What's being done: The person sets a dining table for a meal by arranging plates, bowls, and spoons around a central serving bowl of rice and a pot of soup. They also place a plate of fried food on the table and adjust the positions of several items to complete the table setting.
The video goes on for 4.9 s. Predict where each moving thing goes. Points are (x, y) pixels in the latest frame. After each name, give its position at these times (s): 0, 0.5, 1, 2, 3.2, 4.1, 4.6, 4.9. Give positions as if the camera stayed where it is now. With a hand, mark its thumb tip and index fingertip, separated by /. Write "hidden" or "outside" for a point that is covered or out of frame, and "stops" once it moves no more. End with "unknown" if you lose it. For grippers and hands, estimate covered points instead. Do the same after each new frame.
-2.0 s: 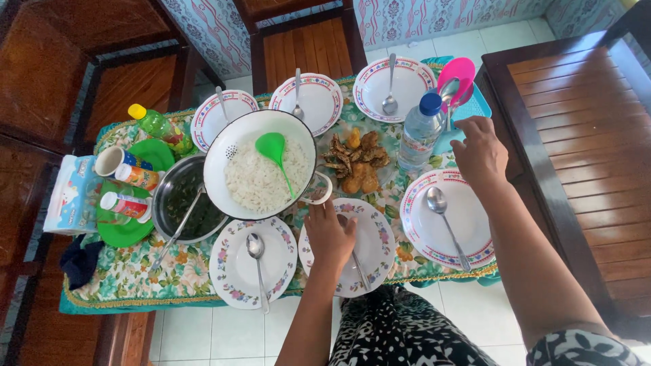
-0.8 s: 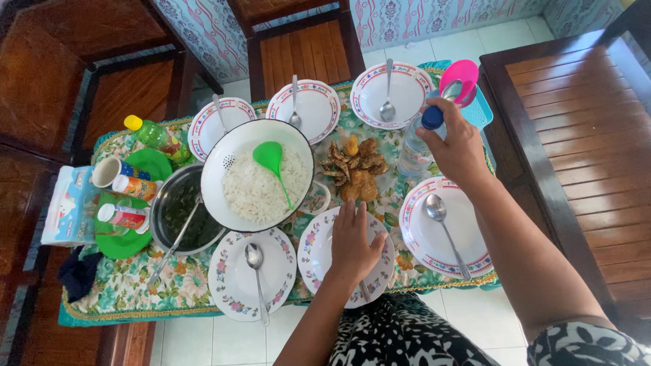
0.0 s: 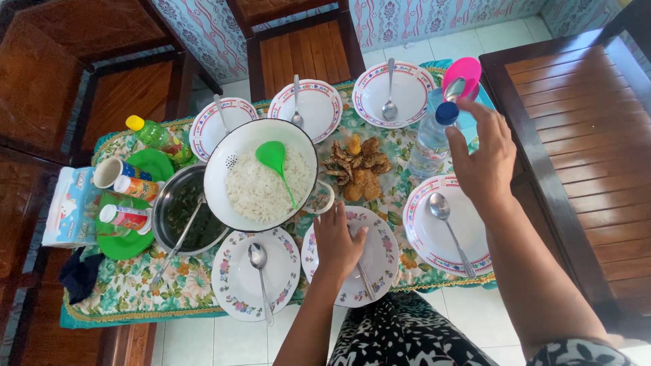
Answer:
left hand: (366, 229)/(342, 203) (354, 209)/(328, 194) (356, 205)/(333, 193) (356, 211)/(336, 191) (263, 222)/(243, 216) (243, 219)/(232, 209) (305, 264)/(297, 251) (317, 278)/(298, 259)
right hand: (446, 129)/(455, 110) (393, 196)/(384, 185) (399, 198)/(393, 194) (397, 201)/(394, 192) (335, 197)/(338, 178) (312, 225)/(314, 205) (376, 237)/(375, 231) (386, 252)/(392, 225)

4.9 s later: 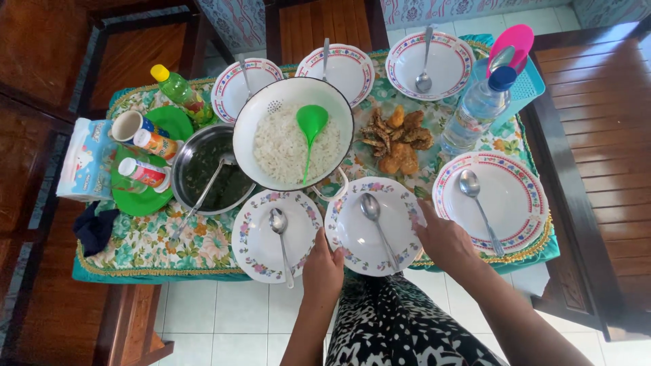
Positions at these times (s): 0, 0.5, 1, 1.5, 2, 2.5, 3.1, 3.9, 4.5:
left hand: (340, 248)/(321, 228) (342, 243)/(324, 223) (430, 249)/(423, 225) (450, 245)/(439, 219) (402, 206)/(388, 189) (378, 179)/(365, 167) (374, 182)/(362, 166) (341, 224)/(338, 202) (331, 241)/(322, 220)
right hand: (416, 225)/(422, 200) (422, 234)/(429, 204) (537, 208)/(555, 187) (528, 219)/(539, 195) (499, 194)/(495, 186) (417, 173)/(423, 165) (418, 174)/(422, 160) (408, 207)/(404, 193) (397, 222)/(393, 206)

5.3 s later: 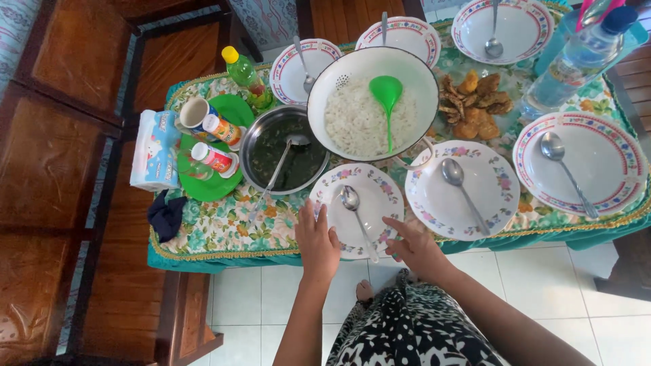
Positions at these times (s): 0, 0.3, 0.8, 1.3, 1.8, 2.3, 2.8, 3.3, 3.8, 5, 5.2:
left hand: (331, 229)/(324, 208) (321, 228)/(315, 205) (317, 228)/(306, 206) (317, 224)/(303, 201) (327, 150)/(313, 137) (329, 158)/(308, 146) (242, 198)/(241, 193) (262, 190)/(262, 192) (265, 191)/(263, 193) (242, 183)/(244, 176) (250, 144)/(252, 133)
right hand: (389, 241)/(384, 219) (388, 237)/(387, 218) (392, 238)/(392, 218) (437, 209)/(446, 190) (432, 164)/(436, 144) (450, 147)/(451, 129) (336, 203)/(332, 203) (309, 186)/(308, 180) (318, 182)/(316, 176) (287, 141)/(291, 138) (276, 94)/(284, 94)

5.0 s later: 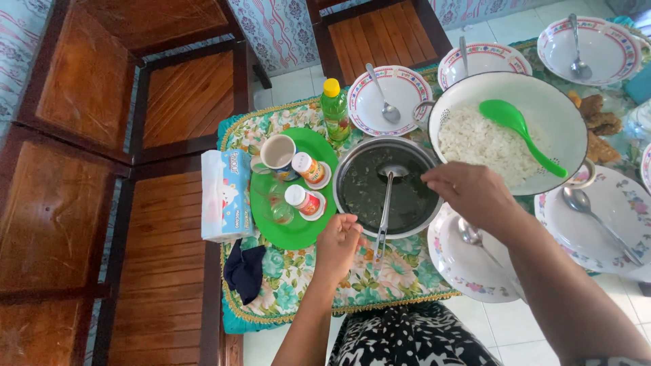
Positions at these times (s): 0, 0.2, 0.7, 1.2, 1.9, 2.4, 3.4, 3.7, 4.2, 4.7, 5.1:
left hand: (356, 228)/(354, 220) (361, 183)/(358, 170) (367, 163)/(356, 148) (366, 166)/(353, 150) (367, 171)/(354, 153) (367, 182)/(353, 162) (303, 259)/(293, 243) (295, 257)/(284, 243) (288, 255)/(280, 239) (281, 254)/(276, 239) (270, 256)/(266, 242)
right hand: (430, 180)/(425, 175) (396, 127)/(397, 126) (368, 126)/(371, 126) (368, 130)/(370, 126) (325, 119)/(334, 86) (323, 125)/(335, 84) (320, 203)/(315, 182) (321, 172)/(316, 158) (295, 137)/(299, 134) (275, 157)/(276, 153) (270, 190)/(268, 189)

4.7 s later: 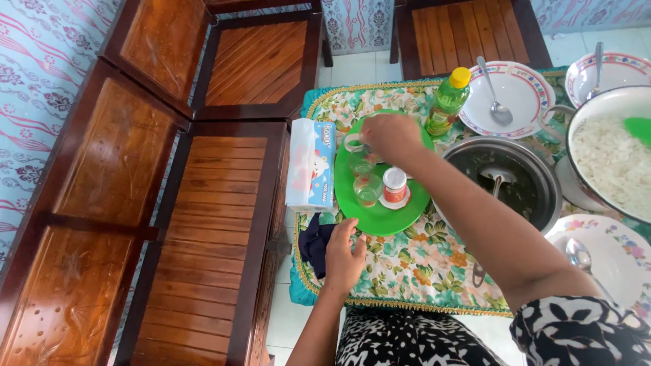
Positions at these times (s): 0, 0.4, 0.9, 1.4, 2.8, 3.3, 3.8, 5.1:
white floral plate: (600, 266) (600, 266) (600, 266) (600, 266) (600, 266) (613, 283) (610, 283) (604, 278)
dark navy cloth: (314, 244) (314, 244) (327, 235) (344, 238) (470, 291) (627, 354) (622, 345) (627, 298)
metal spoon: (589, 272) (589, 272) (589, 272) (589, 272) (589, 272) (589, 272) (589, 272) (609, 285)
left hand: (362, 238)/(357, 221) (353, 238)/(348, 222) (333, 244)/(317, 223) (342, 250)/(330, 221) (453, 293)/(450, 281) (548, 301)/(519, 269) (539, 287)/(513, 261) (559, 295)/(525, 266)
right hand: (372, 137)/(373, 133) (356, 170)/(353, 168) (364, 201)/(360, 181) (352, 218)/(349, 192) (485, 314)/(476, 295) (635, 338)/(623, 330) (634, 348)/(623, 328) (634, 310)/(635, 297)

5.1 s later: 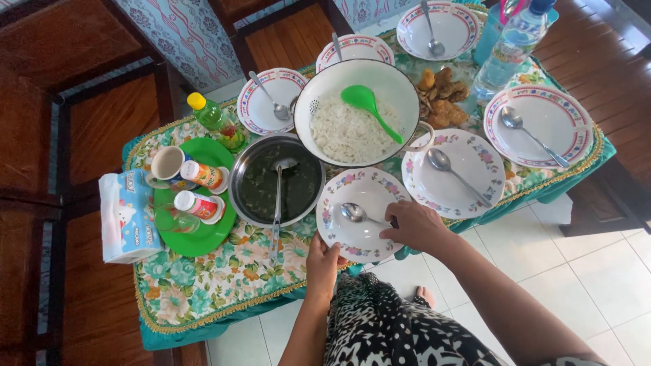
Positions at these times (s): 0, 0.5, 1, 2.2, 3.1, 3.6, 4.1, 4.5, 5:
light blue utensil basket: (492, 33) (492, 33) (492, 33) (492, 33) (492, 33) (492, 33) (492, 33) (515, 30) outside
dark navy cloth: (395, 222) (474, 196) (496, 191) (535, 162) (600, 143) (593, 148) (584, 69) (543, 60) (578, 37)
left hand: (337, 242)/(320, 228) (337, 246)/(318, 231) (354, 268)/(336, 259) (475, 207)/(464, 198) (523, 180)/(518, 154) (526, 182)/(515, 159) (529, 180)/(518, 154) (512, 166)/(501, 140) (518, 143)/(505, 118)
right hand: (385, 230)/(389, 220) (463, 189)/(467, 181) (482, 186)/(484, 176) (527, 151)/(521, 147) (592, 122)/(594, 109) (584, 136)/(580, 115) (577, 55)/(571, 29) (535, 42)/(531, 39) (556, 39)/outside

